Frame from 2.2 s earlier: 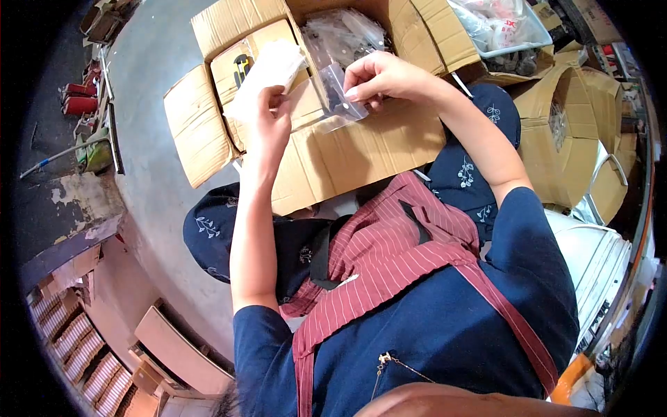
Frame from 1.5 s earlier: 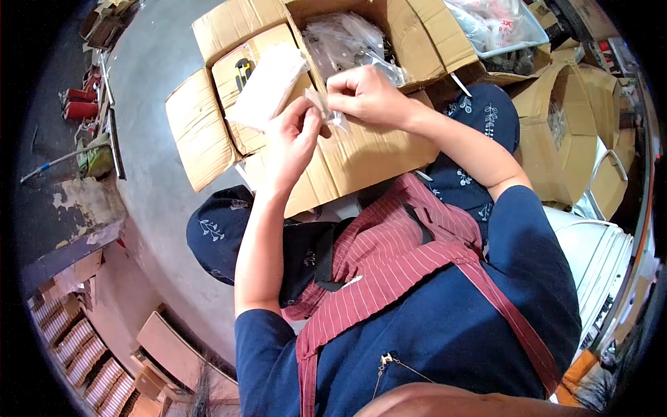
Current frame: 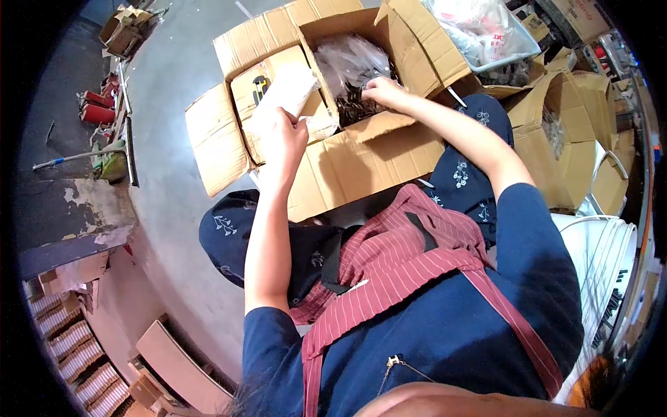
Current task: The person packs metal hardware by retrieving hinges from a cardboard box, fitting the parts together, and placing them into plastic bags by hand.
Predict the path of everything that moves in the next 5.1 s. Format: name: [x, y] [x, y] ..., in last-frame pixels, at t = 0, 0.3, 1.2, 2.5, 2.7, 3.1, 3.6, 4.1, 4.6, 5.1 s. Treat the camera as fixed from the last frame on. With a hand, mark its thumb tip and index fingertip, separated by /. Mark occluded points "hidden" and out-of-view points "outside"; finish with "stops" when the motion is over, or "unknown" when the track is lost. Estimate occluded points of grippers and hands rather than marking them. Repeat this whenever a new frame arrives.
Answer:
small clear zip bag: [316, 127] [299, 127] [302, 136] [312, 132] [322, 136] [324, 150] [314, 149] [317, 148] [311, 152] [315, 158]
silver metal hinge: hidden [343, 127] [347, 152] [314, 136] [325, 134] [317, 145] [309, 144] [309, 142] [305, 146] [309, 156]
silver metal hinge: hidden hidden hidden hidden hidden hidden [361, 133] [362, 165] [341, 156] [324, 161]
left hand: [301, 121]/[290, 124] [277, 128]/[271, 129] [281, 141]/[273, 143] [296, 123]/[288, 121] [308, 133]/[297, 129] [334, 180]/[331, 181] [327, 175]/[322, 175] [324, 177]/[320, 178] [326, 180]/[322, 180] [343, 183]/[338, 184]
right hand: [363, 96]/[369, 99] [350, 131]/[359, 129] [363, 160]/[372, 150] [361, 91]/[371, 83] [369, 118]/[378, 112] [355, 105]/[359, 100] [379, 112]/[381, 118] [374, 147]/[377, 152] [358, 140]/[360, 148] [343, 157]/[341, 164]

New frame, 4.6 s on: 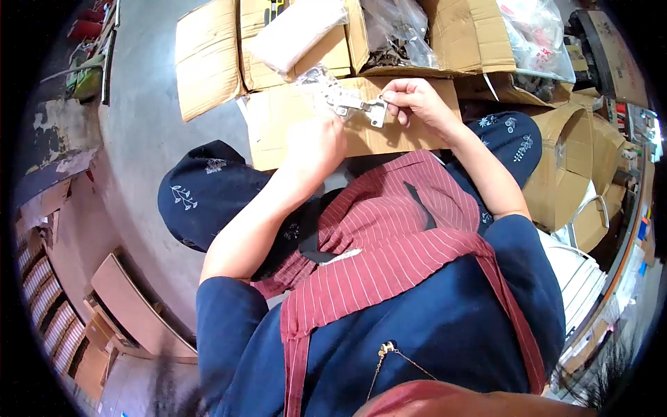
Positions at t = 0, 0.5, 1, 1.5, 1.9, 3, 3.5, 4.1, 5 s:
small clear zip bag: [323, 91] [325, 99] [328, 99] [355, 90] [372, 115] [363, 77] [386, 64] [481, 52] hidden
silver metal hinge: [318, 81] [318, 94] [321, 93] [352, 86] [369, 121] [357, 80] [379, 53] [474, 37] hidden
silver metal hinge: [357, 105] [335, 105] [336, 104] [360, 94] [376, 123] [370, 84] [388, 64] [476, 51] hidden
left hand: [333, 127]/[327, 126] [351, 135]/[344, 135] [345, 130]/[338, 124] [350, 117]/[347, 105] [358, 95]/[354, 87] [321, 60]/[319, 62] [361, 99]/[363, 97] [328, 57]/[334, 56] [337, 69]/[340, 59]
right hand: [384, 94]/[382, 102] [359, 107]/[352, 113] [360, 112]/[363, 94] [384, 90]/[386, 83] [379, 97]/[377, 83] [406, 80]/[411, 75] [403, 57]/[372, 77] [497, 47]/[475, 28] [421, 36]/[419, 30]

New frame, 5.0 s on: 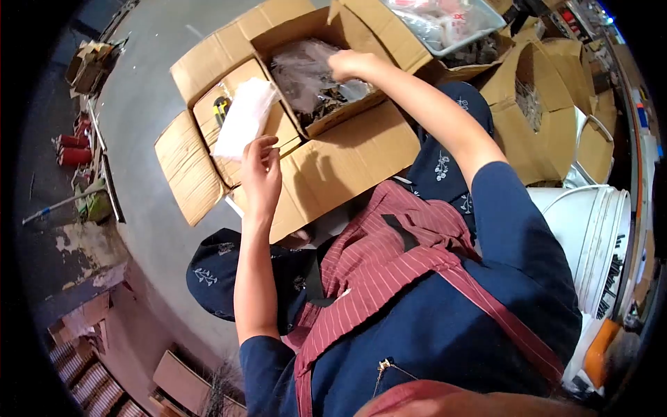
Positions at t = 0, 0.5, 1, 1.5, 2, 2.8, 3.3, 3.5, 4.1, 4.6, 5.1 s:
small clear zip bag: hidden [311, 87] [290, 145] [289, 149] [294, 142] [297, 152] [282, 151] [276, 150] [263, 149] [263, 154] [269, 152]
silver metal hinge: hidden hidden hidden hidden hidden hidden hidden hidden [329, 106] [306, 168] [294, 158]
left hand: [275, 150]/[274, 141] [274, 141]/[264, 130] [275, 140]/[279, 134] [272, 141]/[270, 142] [292, 149]/[283, 158] [305, 161]/[295, 158] [214, 159]/[205, 156] [224, 157]/[212, 155] [261, 170]/[255, 165] [255, 175]/[250, 170] [265, 175]/[252, 165]
right hand: [339, 78]/[337, 73] [317, 90]/[321, 92] [300, 131]/[291, 115] [298, 145]/[296, 137] [308, 160]/[316, 155] [310, 147]/[294, 140] [336, 114]/[343, 112] [331, 120]/[339, 114] [328, 97]/[332, 93] [333, 158]/[321, 152] [303, 175]/[310, 160]

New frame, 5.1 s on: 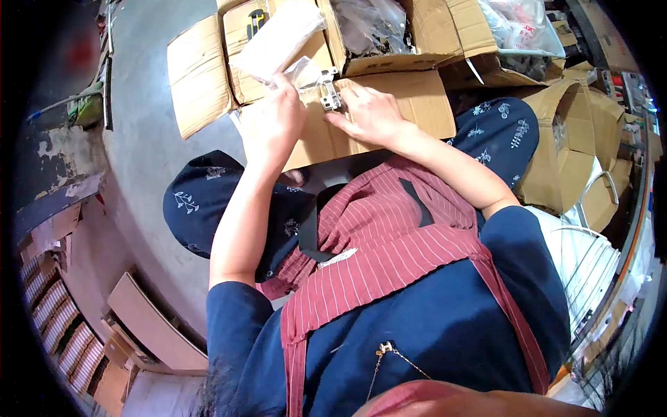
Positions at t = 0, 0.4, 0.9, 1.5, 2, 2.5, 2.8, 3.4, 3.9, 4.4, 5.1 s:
small clear zip bag: [302, 75] [306, 75] [297, 76] [318, 80] [344, 87] [309, 93] [303, 60] [321, 96] [321, 93] [312, 92] [309, 97]
silver metal hinge: [329, 90] [332, 82] [342, 91] [342, 88] [346, 89] [310, 93] [302, 61] [314, 88] [315, 85] [307, 86] [303, 90]
silver metal hinge: hidden hidden hidden hidden hidden hidden hidden hidden hidden [368, 109] [328, 102]
left hand: [290, 98]/[278, 83] [289, 93]/[280, 84] [274, 85]/[262, 80] [296, 90]/[285, 87] [339, 106]/[332, 96] [285, 75]/[279, 70] [284, 52]/[276, 49] [326, 124]/[320, 113] [328, 121]/[322, 105] [320, 123]/[313, 122] [336, 127]/[327, 124]
right hand: [334, 111]/[345, 98] [344, 94]/[356, 89] [355, 110]/[366, 102] [369, 88]/[377, 104] [352, 101]/[365, 94] [380, 48]/[385, 50] [373, 76]/[374, 74] [357, 57]/[368, 53] [348, 63]/[351, 59] [397, 98]/[397, 103] [354, 124]/[349, 125]

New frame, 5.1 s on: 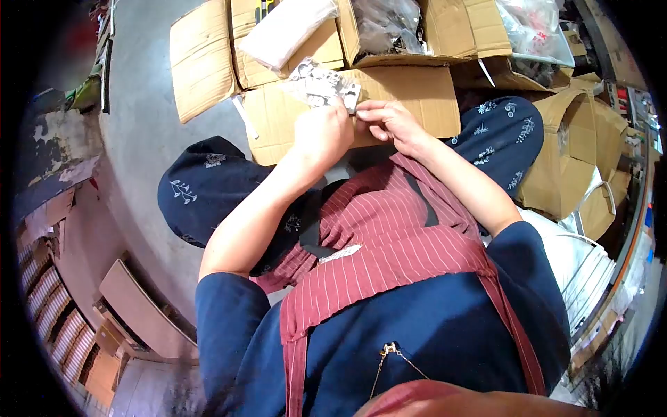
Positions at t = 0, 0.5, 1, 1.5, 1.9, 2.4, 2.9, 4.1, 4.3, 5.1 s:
small clear zip bag: [318, 84] [318, 84] [325, 84] [371, 79] [370, 89] [371, 98] [364, 98] [358, 81] [341, 47] [607, 148]
silver metal hinge: [312, 77] [312, 77] [320, 77] [378, 91] [377, 97] [378, 107] hidden [366, 86] [347, 48] hidden
silver metal hinge: [337, 91] [332, 89] [339, 88] [386, 96] [386, 101] [384, 108] hidden [379, 91] [353, 48] hidden
left hand: [344, 117]/[335, 114] [343, 115]/[333, 111] [339, 93]/[327, 92] [363, 91]/[350, 62] [363, 72]/[363, 68] [368, 82]/[362, 77] [375, 90]/[371, 82] [335, 55]/[336, 56] [317, 54]/[318, 54] [343, 67]/[349, 55]
right hand: [362, 115]/[357, 117] [361, 122]/[353, 117] [370, 95]/[359, 83] [395, 74]/[397, 69] [395, 84]/[398, 76] [388, 85]/[394, 74] [387, 95]/[394, 87] [426, 80]/[431, 79] [442, 53]/[408, 81] [546, 81]/[547, 64]

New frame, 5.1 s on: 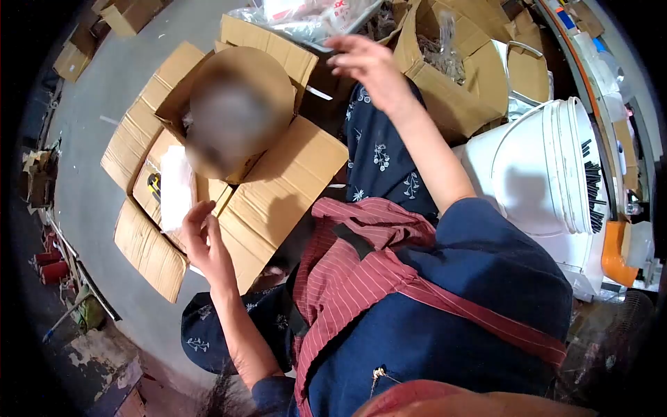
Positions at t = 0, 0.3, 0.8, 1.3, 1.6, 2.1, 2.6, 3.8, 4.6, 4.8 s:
small clear zip bag: hidden hidden hidden [200, 174] [208, 208] [227, 200] [217, 197] [234, 202] [220, 211] [229, 210]
left hand: [211, 214]/[208, 203] [223, 208]/[225, 202] [197, 217]/[171, 212] [216, 197]/[202, 183] [199, 208]/[206, 195] [220, 202]/[231, 207] [204, 201]/[217, 190] [234, 211]/[234, 216] [246, 215]/[232, 212] [236, 214]/[224, 217]
right hand: [341, 57]/[331, 40] [233, 97]/[227, 91] [239, 94]/[242, 78] [229, 163]/[199, 158] [226, 193]/[204, 172] [220, 173]/[225, 171] [219, 196]/[216, 184] [241, 216]/[245, 207] [239, 207]/[224, 206] [227, 194]/[218, 195]

